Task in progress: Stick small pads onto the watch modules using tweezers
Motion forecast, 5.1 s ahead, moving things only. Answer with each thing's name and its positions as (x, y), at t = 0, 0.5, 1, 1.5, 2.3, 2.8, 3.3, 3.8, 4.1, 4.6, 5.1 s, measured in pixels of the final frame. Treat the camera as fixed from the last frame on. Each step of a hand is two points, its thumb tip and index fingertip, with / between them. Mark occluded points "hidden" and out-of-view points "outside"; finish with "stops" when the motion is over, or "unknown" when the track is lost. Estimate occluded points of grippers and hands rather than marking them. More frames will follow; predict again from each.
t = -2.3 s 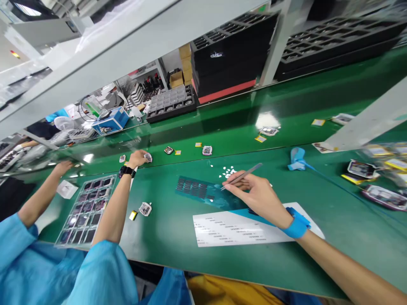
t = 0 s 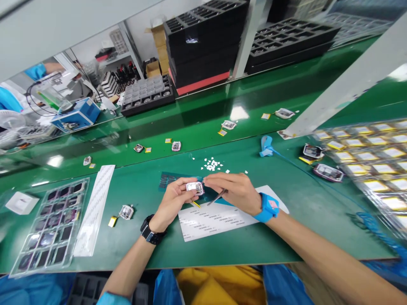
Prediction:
metal tweezers: (218, 197) (217, 203) (220, 205) (215, 201) (224, 183) (218, 184) (213, 205) (238, 184) (222, 192) (219, 195) (237, 187)
pink watch module with battery: (195, 188) (198, 195) (198, 198) (197, 192) (198, 195) (195, 199) (199, 199) (184, 179) (186, 184) (192, 189) (191, 188)
left hand: (202, 190)/(197, 181) (205, 198)/(202, 187) (204, 199)/(202, 190) (206, 194)/(199, 185) (203, 189)/(197, 190) (205, 196)/(199, 196) (198, 191)/(200, 191) (183, 179)/(184, 176) (188, 178)/(187, 182) (195, 182)/(192, 189) (194, 184)/(189, 186)
right hand: (211, 182)/(201, 185) (211, 183)/(203, 189) (209, 188)/(203, 192) (205, 186)/(201, 189) (202, 188)/(201, 191) (204, 193)/(206, 197) (204, 191)/(204, 200) (224, 176)/(219, 202) (206, 206)/(211, 207) (204, 208)/(211, 209) (217, 191)/(222, 192)

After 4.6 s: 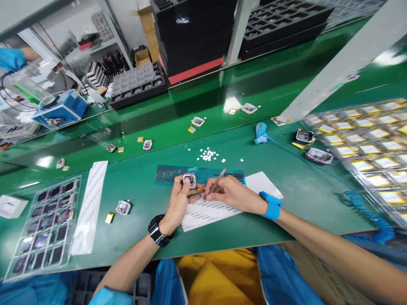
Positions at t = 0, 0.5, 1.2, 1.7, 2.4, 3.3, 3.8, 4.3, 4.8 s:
metal tweezers: (216, 184) (234, 174) (230, 181) (231, 181) (208, 168) (211, 157) (217, 165) (216, 169) (216, 171)
pink watch module with battery: (189, 180) (186, 178) (184, 182) (186, 181) (172, 167) (175, 166) (195, 177) stops
left hand: (192, 173)/(188, 180) (191, 174)/(186, 177) (184, 178)/(189, 174) (196, 181)/(190, 174) (181, 166)/(172, 161) (183, 165)/(176, 161) (193, 175)/(197, 171) stops
right hand: (201, 198)/(208, 198) (215, 179)/(219, 181) (203, 182)/(210, 183) (204, 181)/(211, 182) (193, 176)/(195, 178) (198, 165)/(203, 167) (200, 175)/(202, 177) (203, 178)/(203, 181) (201, 177)/(202, 183)

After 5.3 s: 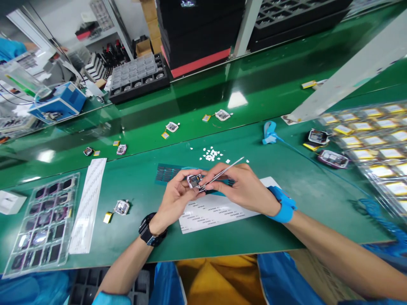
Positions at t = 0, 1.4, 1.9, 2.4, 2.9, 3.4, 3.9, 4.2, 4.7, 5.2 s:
metal tweezers: (222, 173) (229, 153) (226, 157) (233, 149) (218, 165) (216, 195) (213, 198) (218, 172) (224, 179) (228, 167)
pink watch module with battery: (195, 181) (126, 132) stops
pink watch module with battery: (121, 150) hidden (133, 171) (138, 182) stops
white watch module with battery: (172, 127) (172, 127) (172, 127) (183, 145) (202, 174) (198, 182) (198, 182) (197, 181) stops
left hand: (204, 187)/(202, 173) (123, 139)/(117, 136) (139, 172)/(130, 161) unknown
right hand: (204, 182)/(204, 185) (212, 162)/(212, 162) (210, 164)/(211, 166) (219, 152)/(216, 160) (209, 168)/(206, 168) (208, 181)/(198, 183) (207, 184)/(202, 189) (207, 169)/(205, 176) (216, 165)/(207, 167) (221, 163)/(211, 166)

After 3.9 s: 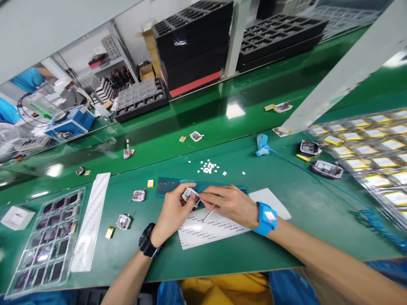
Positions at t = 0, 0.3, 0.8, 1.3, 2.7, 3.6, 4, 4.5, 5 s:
metal tweezers: (211, 212) (215, 185) (219, 192) (224, 180) hidden (221, 192) (216, 205) (228, 186) (216, 199)
white watch module with battery: (191, 197) (191, 195) (190, 194) (189, 193) (194, 197) (193, 201) (195, 200) (190, 194) (183, 200)
left hand: (194, 195)/(198, 186) (194, 192)/(195, 184) (198, 190)/(194, 183) (197, 188)/(191, 182) (201, 194)/(200, 189) (199, 198)/(197, 197) (195, 194)/(198, 192) (191, 191)/(192, 184) (188, 189)/(184, 194)
right hand: (204, 198)/(200, 202) (204, 182)/(202, 189) (211, 178)/(203, 180) (217, 176)/(208, 179) (204, 188)/(199, 195) (199, 196)/(200, 201) (201, 193)/(197, 197) (220, 172)/(208, 195) (202, 214)/(206, 213)

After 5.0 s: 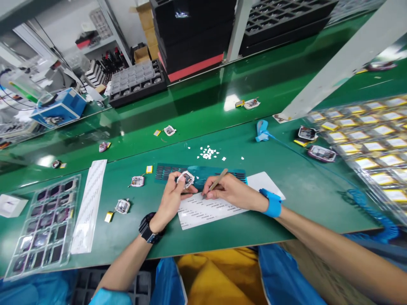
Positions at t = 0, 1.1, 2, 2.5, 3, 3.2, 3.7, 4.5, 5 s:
metal tweezers: (216, 182) (230, 173) (212, 180) (228, 174) (226, 177) (226, 179) (216, 161) (202, 169) (215, 153)
white watch module with battery: (186, 179) (181, 177) (185, 181) (186, 181) (186, 183) (185, 183) (164, 169) (174, 171) (180, 173)
left hand: (188, 172)/(183, 178) (190, 176)/(181, 166) (197, 199)/(189, 171) (197, 199)/(185, 171) (200, 200)/(186, 172) (197, 191)/(185, 172) (173, 167)/(163, 161) (183, 170)/(174, 164) (186, 171)/(182, 161)
right hand: (202, 196)/(205, 195) (214, 178)/(216, 178) (202, 191)/(207, 190) (204, 180)/(210, 178) (202, 182)/(207, 181) (201, 181)/(205, 182) (198, 170)/(201, 170) (192, 174)/(195, 176) (201, 162)/(206, 162)

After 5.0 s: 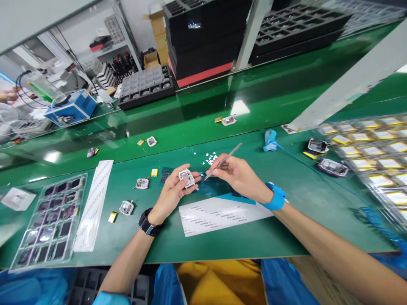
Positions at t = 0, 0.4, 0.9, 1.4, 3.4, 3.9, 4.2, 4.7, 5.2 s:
metal tweezers: (223, 161) (221, 173) (219, 176) (219, 175) (225, 152) (214, 200) (208, 202) (217, 173) (220, 190)
white watch module with battery: (186, 178) (195, 185) (198, 186) (196, 183) (154, 139) stops
white watch module with battery: (151, 141) (151, 141) (151, 141) (151, 141) (139, 147) (192, 183) stops
left hand: (192, 177)/(188, 167) (196, 179)/(200, 175) (198, 181)/(203, 175) (201, 192)/(201, 173) (142, 143)/(140, 140) (196, 176)/(183, 168) (196, 182)/(187, 172) (195, 180)/(185, 171) (197, 178)/(190, 171)
right hand: (209, 170)/(212, 169) (204, 180)/(206, 183) (202, 183)/(204, 187) (202, 183)/(202, 187) (217, 159)/(213, 165) (204, 184)/(191, 186) (201, 185)/(193, 187) (203, 174)/(202, 178) (211, 176)/(204, 179)

